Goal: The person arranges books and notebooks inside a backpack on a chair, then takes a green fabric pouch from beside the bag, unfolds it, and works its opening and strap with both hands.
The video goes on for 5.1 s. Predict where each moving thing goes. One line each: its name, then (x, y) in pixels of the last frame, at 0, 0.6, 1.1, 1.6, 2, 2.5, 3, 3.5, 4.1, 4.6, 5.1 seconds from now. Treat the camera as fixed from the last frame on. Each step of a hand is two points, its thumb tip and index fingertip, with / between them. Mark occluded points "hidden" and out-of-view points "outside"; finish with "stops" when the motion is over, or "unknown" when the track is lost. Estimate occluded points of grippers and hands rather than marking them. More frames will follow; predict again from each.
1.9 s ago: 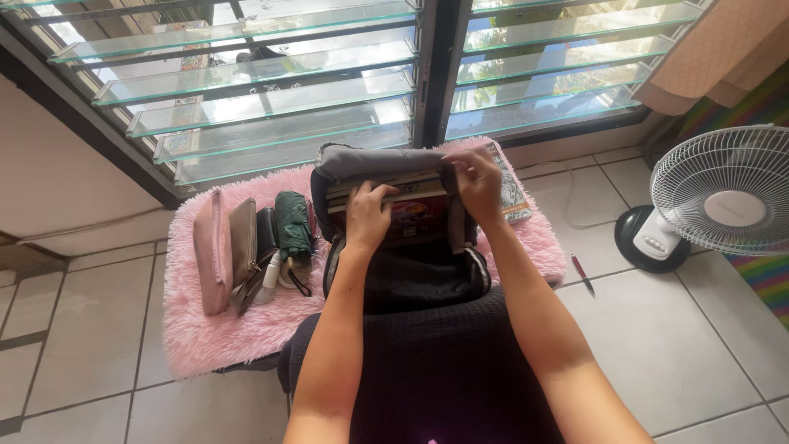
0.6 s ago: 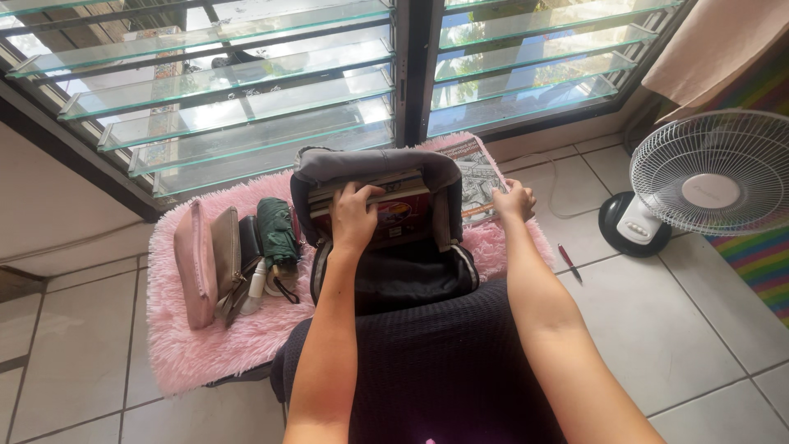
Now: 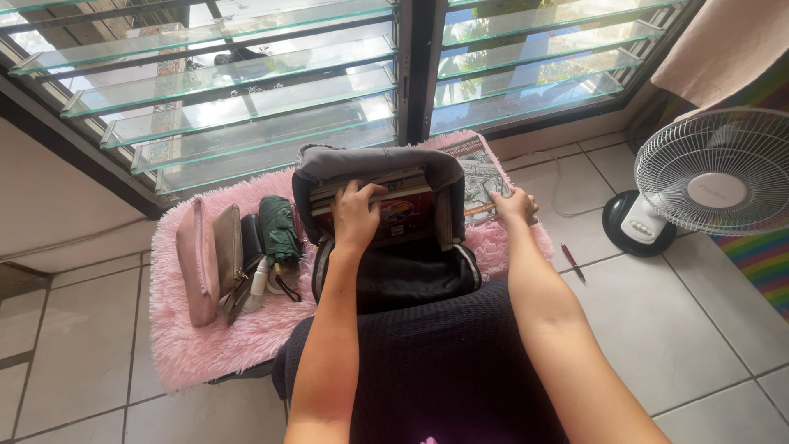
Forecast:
traffic management textbook: (477, 178) (478, 178) (478, 177) (477, 178) (476, 179) (477, 180) (479, 182) (487, 184) (494, 183) (491, 184) (486, 185)
right hand: (489, 194)/(512, 189) (488, 196)/(511, 190) (489, 197)/(510, 191) (489, 197)/(511, 190) (489, 197)/(511, 191) (491, 195)/(510, 189) (501, 193)/(515, 188) (520, 192)/(526, 189) (533, 197)/(537, 194) (525, 196)/(528, 197) (504, 191)/(512, 195)

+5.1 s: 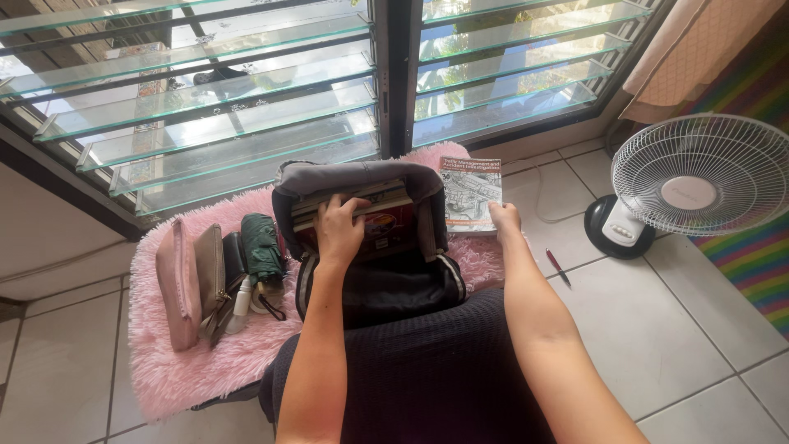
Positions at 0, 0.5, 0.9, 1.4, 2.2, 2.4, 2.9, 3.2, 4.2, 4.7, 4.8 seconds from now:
traffic management textbook: (471, 195) (473, 190) (481, 184) (491, 166) (513, 130) (496, 114) (461, 114) (459, 115) (409, 159) (381, 184) (377, 187)
stack of books and notebooks: (371, 216) (370, 216) (370, 216) (366, 217) (357, 223) (355, 224) (353, 223) (354, 225) (338, 225) (330, 235) (328, 237)
left hand: (361, 218)/(366, 204) (362, 218)/(366, 205) (362, 218)/(367, 204) (361, 218)/(365, 204) (353, 218)/(362, 202) (349, 218)/(362, 201) (347, 217)/(360, 201) (348, 217)/(361, 203) (342, 215)/(350, 197) (330, 211)/(331, 194) (326, 207)/(328, 193)
right hand: (488, 200)/(496, 204) (492, 192)/(494, 191) (502, 182)/(506, 183) (508, 174)/(513, 171) (513, 157)/(507, 145) (498, 157)/(506, 137) (467, 156)/(473, 131) (476, 153)/(465, 137) (433, 172)/(433, 149) (417, 191)/(413, 168) (414, 194)/(411, 172)

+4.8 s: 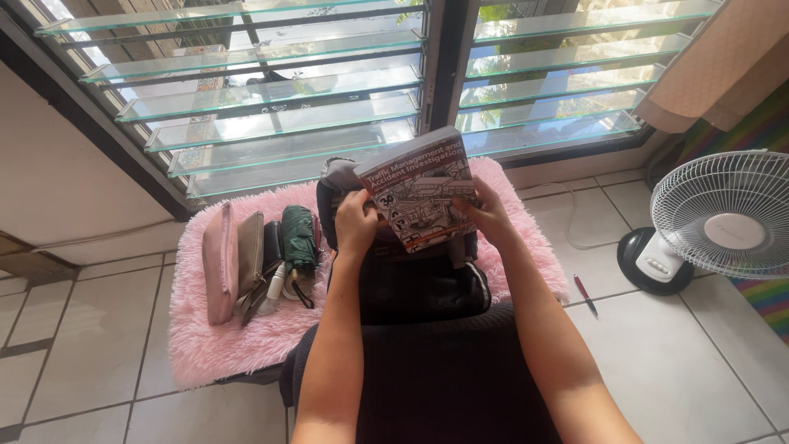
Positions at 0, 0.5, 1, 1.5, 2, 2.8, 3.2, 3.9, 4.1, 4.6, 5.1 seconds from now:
traffic management textbook: (419, 191) (411, 202) (405, 212) (401, 218) (400, 221) (396, 232) stops
stack of books and notebooks: (382, 227) (391, 198) stops
left hand: (369, 205)/(372, 191) (333, 197)/(312, 176) (326, 202)/(320, 187) (326, 203)/(320, 188) (328, 203)/(322, 188) (331, 208)/(325, 190) (331, 208)/(327, 191) (332, 208)/(327, 190) (332, 209)/(328, 191) (332, 209)/(329, 191) (337, 206)/(324, 190)
right hand: (455, 202)/(453, 180) (446, 209)/(445, 192) (438, 217)/(435, 200) (431, 220)/(429, 199) (428, 221)/(427, 198) (420, 230)/(415, 210) (415, 233)/(409, 214) (411, 232)/(405, 215) stops

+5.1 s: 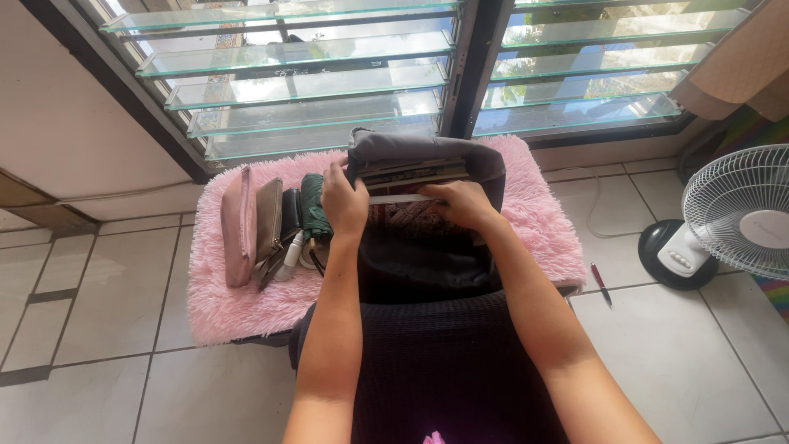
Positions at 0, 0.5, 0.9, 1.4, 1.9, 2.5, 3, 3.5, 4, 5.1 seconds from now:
black and gray backpack: (427, 232) (426, 232) (428, 232) (429, 234) (428, 234) (427, 233) (429, 233) (428, 231) (426, 230) (483, 214)
left hand: (358, 179)/(345, 162) (360, 179)/(340, 152) (354, 180)/(344, 158) (354, 179)/(346, 159) (354, 178)/(347, 159) (357, 179)/(351, 159) (357, 179)/(352, 160) (358, 178)/(351, 158) (356, 175)/(349, 154) (414, 153)/(411, 134)
right hand: (427, 211)/(421, 191) (428, 210)/(419, 188) (456, 178)/(453, 169) (601, 156)/(594, 150) (566, 171)/(591, 164) (499, 176)/(499, 168) (561, 160)/(562, 158) (526, 168)/(522, 166) (499, 165)/(493, 167) (581, 148)/(568, 148)

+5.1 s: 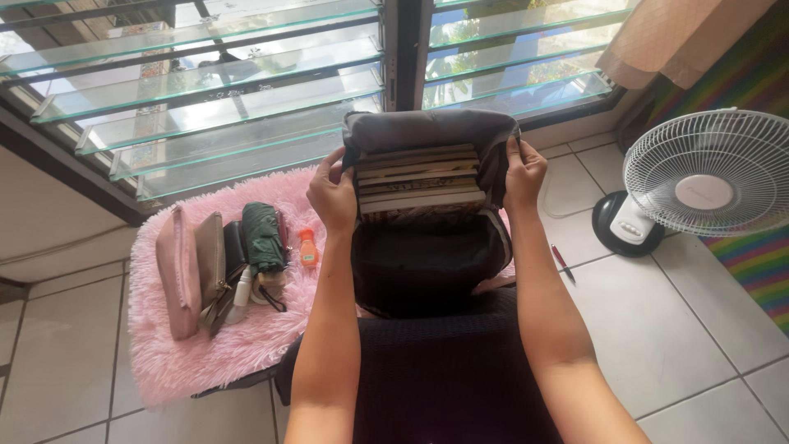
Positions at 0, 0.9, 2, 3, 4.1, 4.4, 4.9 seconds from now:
traffic management textbook: (422, 211) (422, 211) (408, 237) (404, 203) (415, 197) stops
stack of books and notebooks: (417, 175) (417, 175) (408, 210) (405, 176) (414, 169) stops
left hand: (348, 168)/(341, 149) (346, 167)/(341, 151) (351, 171)/(343, 152) (357, 220)/(341, 171) (371, 188)/(342, 170) (375, 192)/(343, 169) (347, 215)/(347, 188)
right hand: (512, 141)/(501, 142) (491, 160)/(515, 140) (432, 245)/(416, 184) (422, 196)/(422, 163) (446, 174)/(471, 148) (462, 173)/(478, 151) (451, 190)/(477, 156)

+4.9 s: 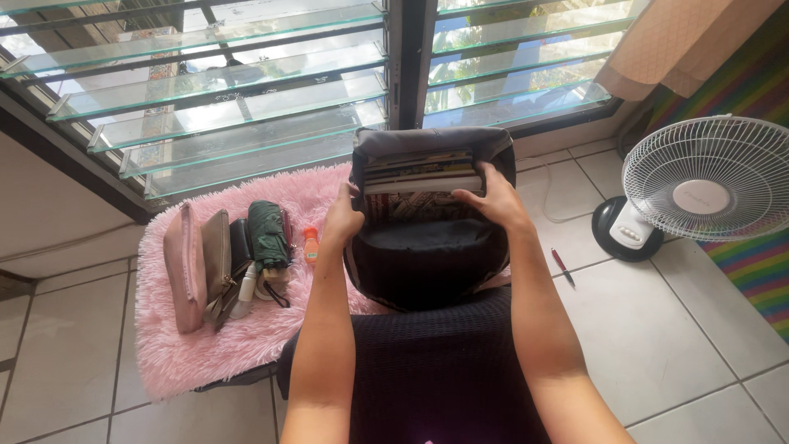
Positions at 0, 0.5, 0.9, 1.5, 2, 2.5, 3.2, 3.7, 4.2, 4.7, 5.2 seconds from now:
traffic management textbook: (422, 197) (407, 206) (408, 210) (410, 209) (409, 215) (409, 217) (421, 210) (422, 198) stops
stack of books and notebooks: (420, 166) (408, 181) (409, 187) (410, 185) (410, 190) (410, 190) (414, 180) (420, 162) stops
left hand: (353, 216)/(352, 191) (351, 225)/(353, 190) (355, 208)/(344, 180) (363, 192)/(343, 176) (366, 193)/(338, 176) (368, 189)/(339, 173) (402, 202)/(378, 173) (363, 209)/(358, 170) (361, 205)/(360, 172) (369, 203)/(355, 172) (367, 215)/(358, 175)
right hand: (455, 193)/(480, 162) (427, 215)/(427, 156) (428, 218)/(422, 168) (429, 220)/(423, 165) (425, 229)/(423, 162) (423, 230)/(421, 162) (434, 177)/(439, 158) (455, 168)/(464, 144) (495, 185)/(492, 143) (489, 185)/(492, 144) (495, 191)/(485, 144)

